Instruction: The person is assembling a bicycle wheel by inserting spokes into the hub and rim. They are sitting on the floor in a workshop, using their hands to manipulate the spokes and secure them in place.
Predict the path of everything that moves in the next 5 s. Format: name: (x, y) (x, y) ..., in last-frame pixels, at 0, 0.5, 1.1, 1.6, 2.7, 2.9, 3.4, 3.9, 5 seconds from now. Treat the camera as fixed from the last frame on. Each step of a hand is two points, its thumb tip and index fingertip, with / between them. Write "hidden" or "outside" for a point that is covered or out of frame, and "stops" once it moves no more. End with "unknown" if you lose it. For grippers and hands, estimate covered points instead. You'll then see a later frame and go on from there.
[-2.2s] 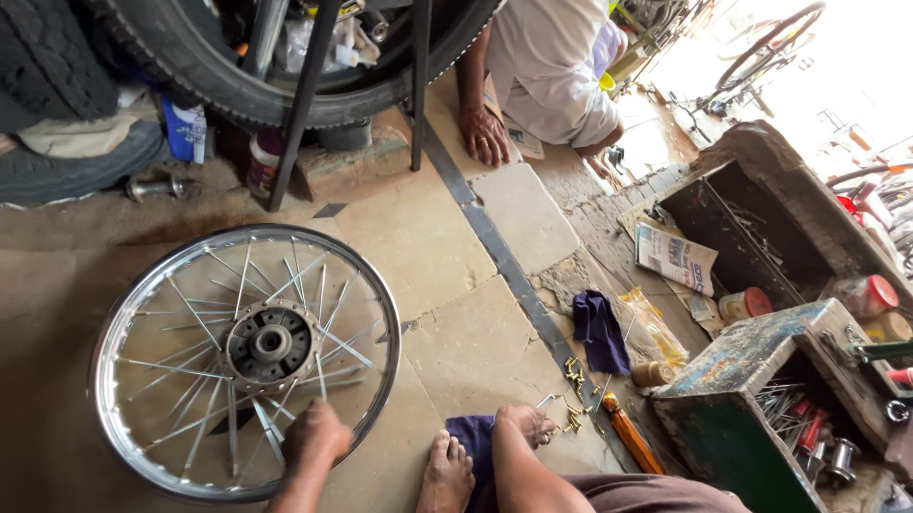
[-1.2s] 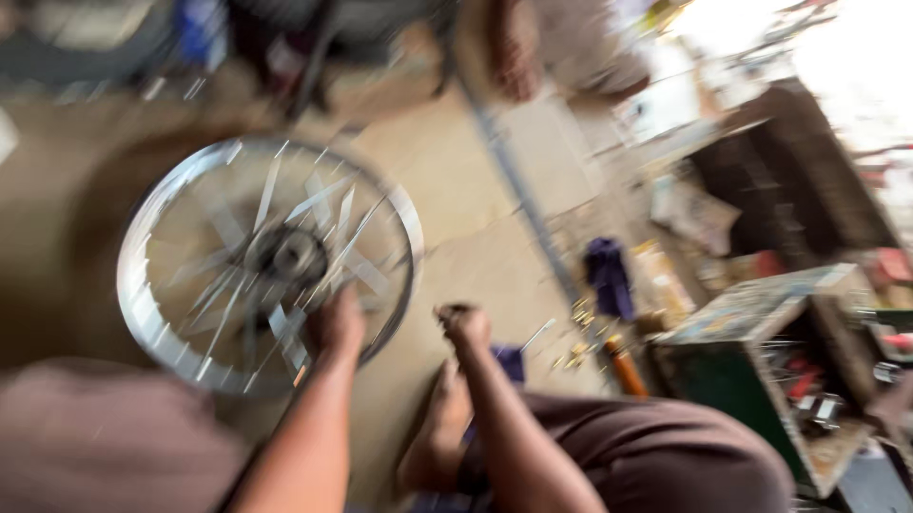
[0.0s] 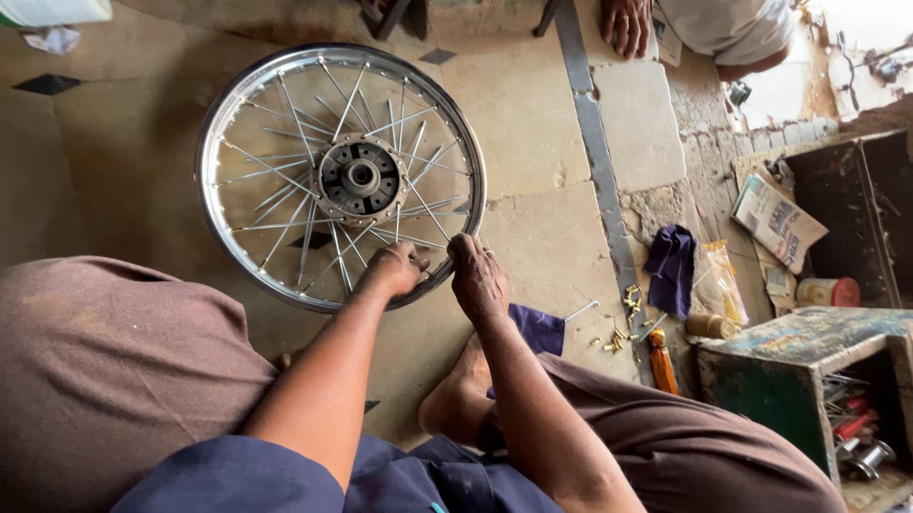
left hand: (430, 263)/(413, 259) (427, 270)/(412, 263) (399, 307)/(411, 287) (403, 292)/(393, 269) (408, 294)/(398, 266) (420, 294)/(404, 270) (409, 287)/(400, 265) (414, 289)/(404, 268) (401, 285)/(383, 283)
right hand: (457, 255)/(457, 252) (459, 247)/(460, 246) (470, 264)/(469, 276) (463, 270)/(457, 273) (481, 238)/(487, 245) (486, 230)/(490, 237) (433, 240)/(439, 239) (443, 259)/(445, 250) (442, 265)/(440, 246)

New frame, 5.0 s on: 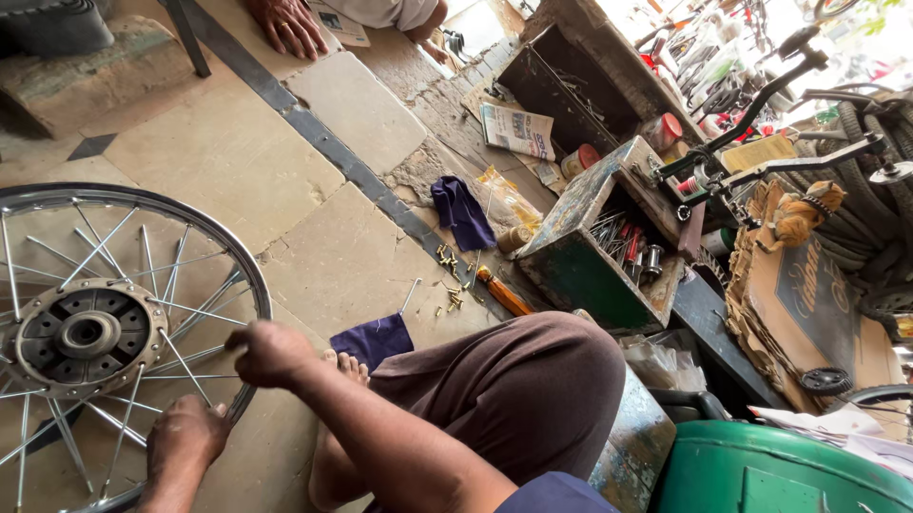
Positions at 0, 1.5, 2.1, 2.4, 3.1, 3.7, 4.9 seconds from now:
chrome spoked wheel with hub: (83, 342) (126, 346) (134, 341) (120, 342) (122, 340) (136, 358) (100, 360)
left hand: (225, 404)/(204, 416) (253, 369)/(232, 362) outside outside outside outside outside
right hand: (242, 362)/(229, 345) (292, 321)/(322, 331) (252, 286)/(267, 301) (168, 342)/(203, 306) (162, 331)/(186, 308) (199, 327)/(222, 304) (287, 305)/(269, 326)

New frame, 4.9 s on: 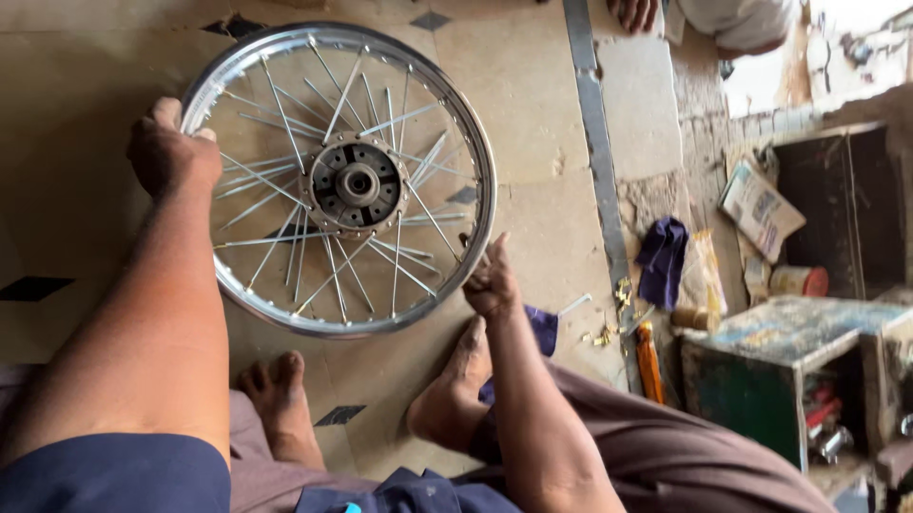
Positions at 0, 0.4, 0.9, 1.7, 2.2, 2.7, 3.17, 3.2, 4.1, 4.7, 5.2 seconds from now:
left hand: (214, 136)/(183, 111) (205, 132)/(189, 112) (206, 131)/(186, 113) (214, 107)/(193, 105) (404, 251)/(404, 244) (411, 273)/(418, 254) (416, 279)/(418, 270) (419, 286)/(421, 272) (430, 288)/(427, 277) (416, 277)/(409, 247) (417, 282)/(410, 262)
right hand: (491, 235)/(466, 241) (489, 228)/(473, 233) (491, 224)/(471, 238) (479, 251)/(476, 240) (488, 271)/(481, 261) (462, 296)/(463, 296) (446, 311)/(445, 309) (447, 310)/(445, 308) (452, 312)/(446, 303) (435, 293)/(437, 291) (445, 297)/(432, 296)

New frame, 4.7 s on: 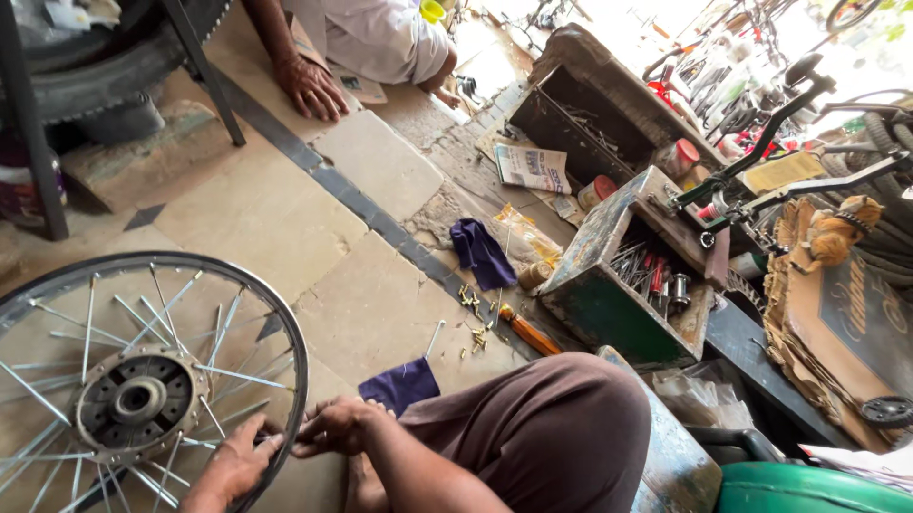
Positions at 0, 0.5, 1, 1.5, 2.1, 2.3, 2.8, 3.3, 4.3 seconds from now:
chrome spoked wheel with hub: (135, 399) (137, 402) (142, 420) (137, 409) (129, 405) (131, 408) (130, 423) (149, 408) (157, 420)
left hand: (282, 430)/(263, 408) (288, 432)/(276, 419) (291, 440)/(276, 422) (285, 431)/(276, 424) (274, 440)/(265, 430) (276, 444)/(266, 423) (285, 450)/(276, 431) (302, 445)/(295, 440) (268, 436)/(259, 409)
right hand: (299, 432)/(302, 428) (311, 427)/(302, 435) (309, 440)/(300, 458) (310, 432)/(295, 442) (343, 288)/(361, 288) (361, 243)/(329, 236) (317, 254)/(398, 217) (321, 292)/(366, 259) (325, 342)/(337, 343)

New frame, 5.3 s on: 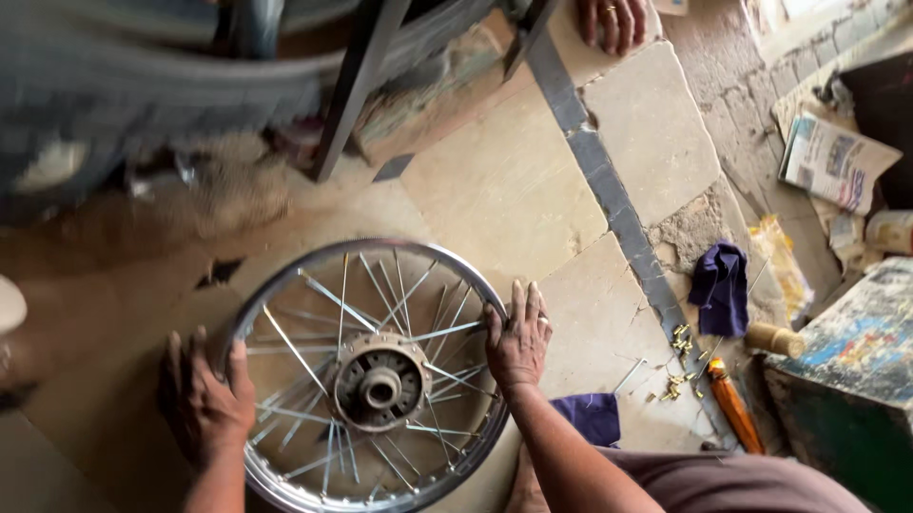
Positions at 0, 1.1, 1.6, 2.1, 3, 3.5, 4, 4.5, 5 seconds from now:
chrome spoked wheel with hub: (374, 379) (355, 360) (513, 408) (718, 502) (497, 380) (462, 412) (453, 427) (440, 393) (407, 396)
left hand: (240, 344)/(199, 328) (205, 328)/(202, 354) (422, 277)/(350, 207) (898, 509)/(841, 370) (544, 382)/(490, 322) (411, 380)/(389, 348) (390, 406)/(359, 369) (372, 336)/(292, 318) (321, 331)/(291, 366)
right hand: (491, 307)/(521, 281) (494, 279)/(530, 254) (534, 410)/(516, 293) (689, 468)/(758, 332) (525, 327)/(535, 317) (531, 459)/(533, 451) (563, 414)/(558, 409) (554, 328)/(550, 310) (474, 337)/(497, 316)

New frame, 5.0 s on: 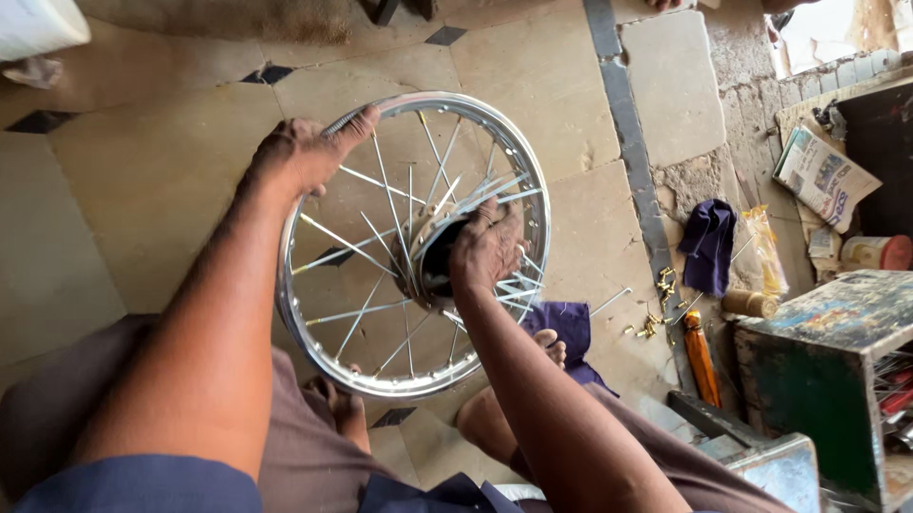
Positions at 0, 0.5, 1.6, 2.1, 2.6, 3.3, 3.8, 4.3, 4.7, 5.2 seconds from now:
chrome spoked wheel with hub: (417, 245) (423, 265) (422, 267) (431, 232) (423, 253) (442, 196) (403, 206) (441, 175) (423, 166) (424, 201)
left hand: (372, 126)/(328, 172) (368, 177)/(339, 191) (377, 140)/(347, 182) (397, 149)/(339, 181) (356, 148)/(316, 187) (345, 136)/(316, 150) (435, 244)/(421, 223) (434, 231)/(423, 210) (416, 225)/(397, 214) (472, 200)/(442, 193)
right hand: (490, 205)/(512, 204) (466, 217)/(471, 226) (466, 218)/(469, 221) (457, 217)/(466, 222) (495, 247)/(522, 223) (512, 300)/(503, 307) (827, 403)/(776, 356) (877, 410)/(808, 377) (748, 340)/(694, 323) (437, 389)/(438, 363)

